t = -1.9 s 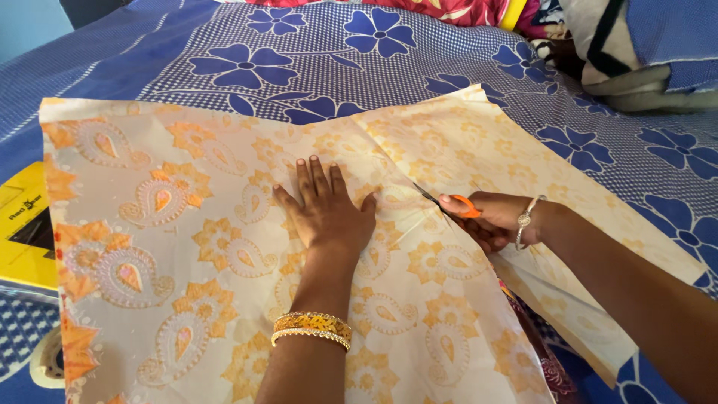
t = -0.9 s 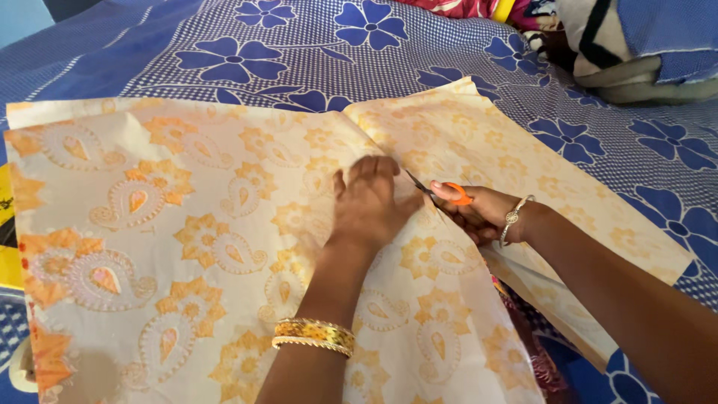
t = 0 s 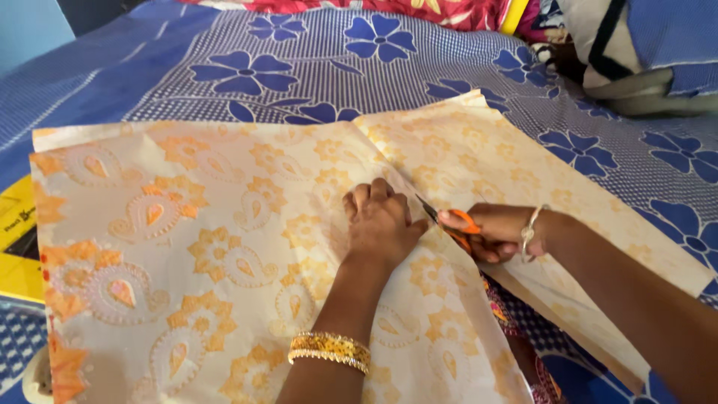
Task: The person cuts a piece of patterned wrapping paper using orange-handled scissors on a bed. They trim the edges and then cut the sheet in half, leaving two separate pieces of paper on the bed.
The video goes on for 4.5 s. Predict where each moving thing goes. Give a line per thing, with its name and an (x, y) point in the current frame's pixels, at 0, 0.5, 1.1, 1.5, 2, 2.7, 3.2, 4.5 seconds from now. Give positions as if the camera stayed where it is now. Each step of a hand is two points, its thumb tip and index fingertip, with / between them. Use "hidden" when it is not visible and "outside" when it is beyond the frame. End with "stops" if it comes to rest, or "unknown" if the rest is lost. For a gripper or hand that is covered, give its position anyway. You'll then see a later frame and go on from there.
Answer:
orange-handled scissors: (447, 222) (453, 223) (445, 215) (440, 209) (439, 206) (430, 196) (423, 189) (415, 183)
left hand: (426, 227)/(404, 222) (431, 229)/(405, 223) (433, 228)/(404, 221) (432, 229)/(404, 219) (430, 228)/(403, 218) (431, 226)/(401, 208) (425, 224)/(401, 207) (392, 209)/(346, 174)
right hand: (440, 209)/(469, 250) (445, 214)/(478, 250) (435, 201)/(465, 241) (431, 196)/(460, 237) (432, 192)/(455, 234) (419, 185)/(447, 226) (413, 178)/(439, 218) (402, 176)/(429, 209)

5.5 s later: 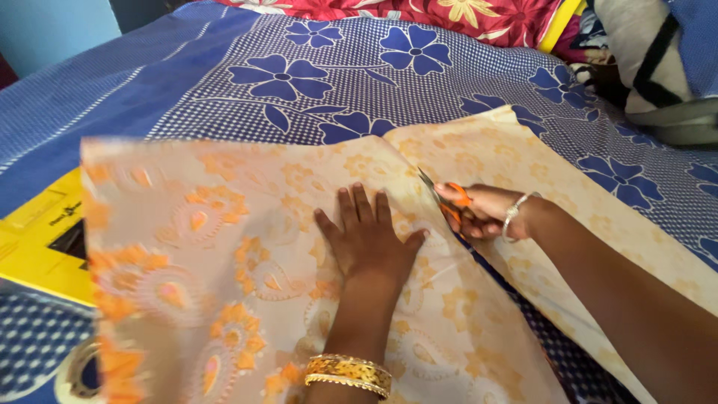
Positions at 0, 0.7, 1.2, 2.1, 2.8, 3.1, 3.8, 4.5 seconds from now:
orange-handled scissors: (448, 200) (437, 196) (431, 194) (416, 176) (402, 166) (405, 169) (401, 166) (414, 169)
large paisley-patterned sheet: (286, 281) (271, 281) (275, 275) (278, 276) (275, 281) (273, 281) (275, 277) (280, 275)
left hand: (425, 234)/(380, 192) (402, 204)/(358, 170) (403, 204)/(360, 169) (402, 202)/(358, 168) (405, 205)/(359, 170) (404, 205)/(360, 170) (410, 208)/(367, 170) (409, 204)/(367, 168)
right hand: (439, 186)/(457, 227) (426, 184)/(451, 224) (421, 184)/(450, 218) (406, 171)/(435, 197) (390, 163)/(426, 185) (392, 163)/(421, 186) (386, 161)/(420, 184) (402, 157)/(426, 195)

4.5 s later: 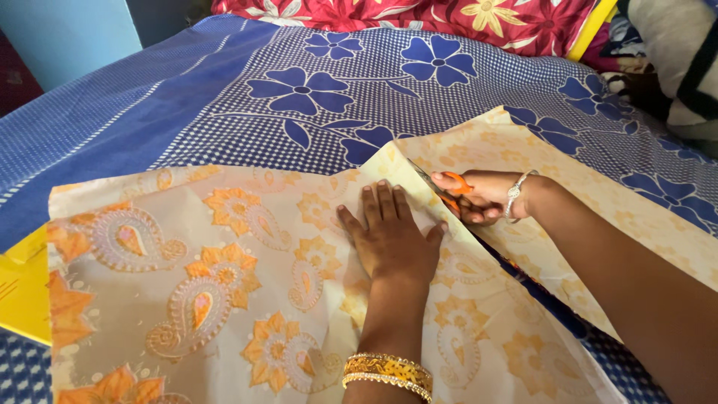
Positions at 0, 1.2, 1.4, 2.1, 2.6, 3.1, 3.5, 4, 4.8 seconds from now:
orange-handled scissors: (444, 186) (443, 190) (439, 187) (431, 180) (431, 184) (418, 176) (410, 171) (403, 168) (499, 197)
right hand: (432, 173)/(457, 214) (434, 184)/(469, 217) (428, 183)/(463, 213) (419, 180)/(462, 199) (419, 184)/(458, 201) (403, 178)/(442, 194) (393, 171)/(432, 185) (387, 172)/(425, 188) (494, 213)/(519, 217)

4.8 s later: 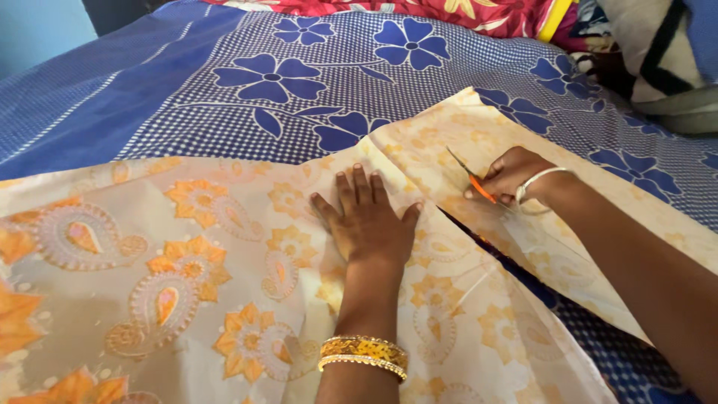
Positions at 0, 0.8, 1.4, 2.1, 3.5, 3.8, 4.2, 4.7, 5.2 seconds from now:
orange-handled scissors: (475, 181) (486, 199) (661, 205) (613, 202) (650, 182) (604, 213) (670, 206) (488, 155) (485, 149)
large paisley-patterned sheet: (280, 294) (280, 294) (280, 294) (280, 294) (456, 290) (467, 276) (457, 273) (452, 260) (450, 255)
smaller paisley-patterned sheet: (544, 204) (554, 210) (677, 214) outside outside outside outside outside outside
right hand: (469, 197)/(494, 200) (480, 198)/(502, 204) (641, 208)/(666, 212) (597, 211)/(614, 210) (570, 176)/(567, 178) (523, 223)/(532, 216) (603, 214)/(622, 215) (460, 172)/(464, 161) (466, 168)/(479, 152)

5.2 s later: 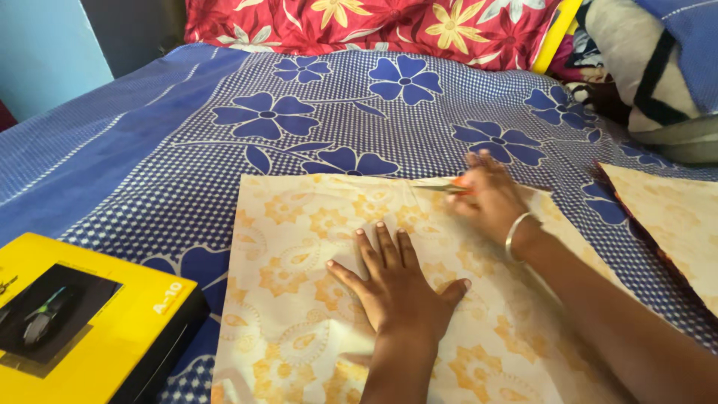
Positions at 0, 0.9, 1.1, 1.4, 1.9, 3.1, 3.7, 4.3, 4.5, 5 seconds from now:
orange-handled scissors: (453, 189) (604, 209) (604, 209) (604, 209) (604, 209) (604, 209) (604, 209) (604, 209) (604, 209) (626, 201)
left hand: (461, 285)/(395, 228) (464, 291)/(398, 230) (451, 322)/(410, 251) (406, 224)/(377, 187) (302, 201)/(268, 170) (329, 208)/(297, 173) stops
right hand: (453, 199)/(466, 183) (467, 203)/(496, 169) (415, 228)/(434, 191) (416, 228)/(432, 191) (491, 197)/(537, 169) (515, 214)/(546, 188) (420, 262)/(447, 213) (535, 230)/(538, 209) (548, 222)/(561, 198) (585, 221)/(579, 204)

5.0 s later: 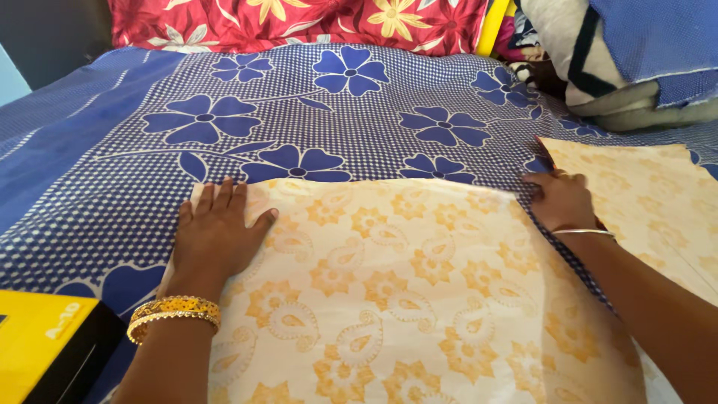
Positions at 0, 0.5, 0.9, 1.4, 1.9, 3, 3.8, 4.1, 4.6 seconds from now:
orange-handled scissors: (558, 174) (441, 167) (306, 258) (309, 262) (309, 264) outside stops
left hand: (272, 212)/(238, 180) (247, 183)/(239, 179) (270, 167)/(264, 167) (331, 222)/(319, 220) (323, 217)/(324, 220) outside (282, 196)/(252, 173) (305, 241)/(274, 210) (312, 242)/(281, 210)
right hand: (534, 194)/(528, 179) (455, 145)/(457, 110) (325, 225)/(330, 196) (333, 229)/(340, 213) (334, 229)/(334, 220) (340, 219)/(329, 209) (322, 262)/(321, 212) (411, 234)/(427, 195) (424, 219)/(446, 174)

